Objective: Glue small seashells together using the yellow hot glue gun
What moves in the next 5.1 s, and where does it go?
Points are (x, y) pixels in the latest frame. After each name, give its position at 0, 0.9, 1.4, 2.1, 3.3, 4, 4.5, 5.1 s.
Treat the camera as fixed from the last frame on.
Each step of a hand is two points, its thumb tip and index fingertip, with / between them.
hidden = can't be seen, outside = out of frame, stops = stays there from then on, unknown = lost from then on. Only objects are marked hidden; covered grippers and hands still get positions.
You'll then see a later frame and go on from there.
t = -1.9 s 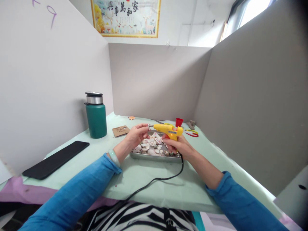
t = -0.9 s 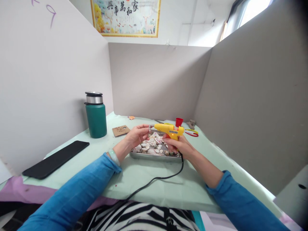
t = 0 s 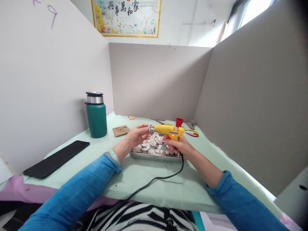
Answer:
yellow hot glue gun: (171, 132) (171, 131) (171, 132) (172, 131) (171, 131) (159, 147) (160, 151) (160, 151)
right hand: (165, 141)/(165, 140) (165, 141)/(166, 141) (166, 142)/(165, 142) (165, 140)/(166, 140) (165, 142)/(165, 141) (158, 153)/(161, 152) (156, 138)/(154, 136) (151, 136)/(150, 136)

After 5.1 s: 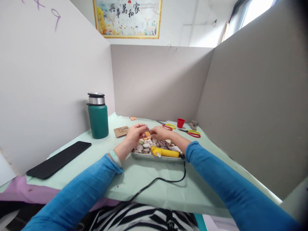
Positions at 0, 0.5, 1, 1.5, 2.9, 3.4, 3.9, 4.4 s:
small pale seashell: (147, 128) (149, 127) (153, 131) (155, 132) (156, 131) (157, 130) (157, 131) (156, 134)
left hand: (148, 127)/(146, 127) (151, 129)/(149, 128) (155, 131)/(152, 132) (155, 132)/(153, 133) (157, 133)/(154, 134) (159, 134)/(155, 130) (159, 134)/(156, 130) (159, 138)/(158, 132)
right hand: (152, 137)/(151, 137) (161, 131)/(160, 134) (160, 130)/(159, 132) (159, 129)/(160, 133) (158, 132)/(156, 132) (161, 130)/(159, 129) (158, 133)/(158, 132) (159, 132)/(159, 133)

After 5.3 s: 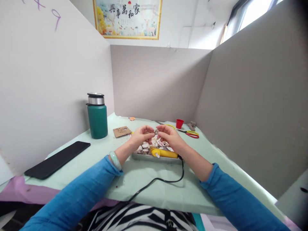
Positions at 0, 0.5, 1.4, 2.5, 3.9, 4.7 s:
right hand: (158, 134)/(157, 129) (157, 134)/(158, 130) (158, 135)/(157, 130) (160, 131)/(159, 130) (159, 134)/(159, 136) (159, 134)/(159, 135)

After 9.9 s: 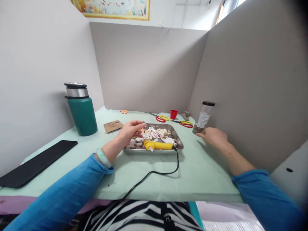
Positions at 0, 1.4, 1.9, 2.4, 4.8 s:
small pale seashell: (145, 124) (144, 110) (146, 108) hidden hidden
left hand: (146, 125)/(144, 124) (145, 113)/(144, 110) (147, 107)/(148, 106) (163, 103)/(164, 103) (159, 110)/(161, 112)
right hand: (197, 134)/(203, 137) (144, 112)/(149, 113) (146, 103)/(148, 104) (168, 94)/(169, 97) unknown

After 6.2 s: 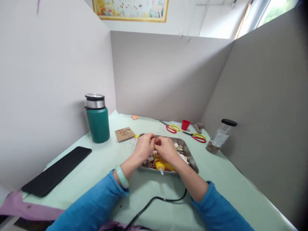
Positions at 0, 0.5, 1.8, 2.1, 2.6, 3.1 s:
yellow hot glue gun: (162, 164) (162, 164) (172, 134) (173, 134) (176, 134) (173, 135)
small pale seashell: hidden (154, 141) (161, 142) stops
left hand: (154, 140)/(158, 139) (155, 142)/(156, 142) (163, 142)/(161, 142) (164, 144)/(163, 141) (163, 140)/(163, 140) (163, 139)/(162, 141)
right hand: (155, 145)/(154, 147) (155, 147)/(159, 146) (164, 142)/(166, 138) (165, 143)/(167, 137) (168, 141)/(169, 136) (166, 143)/(167, 138)

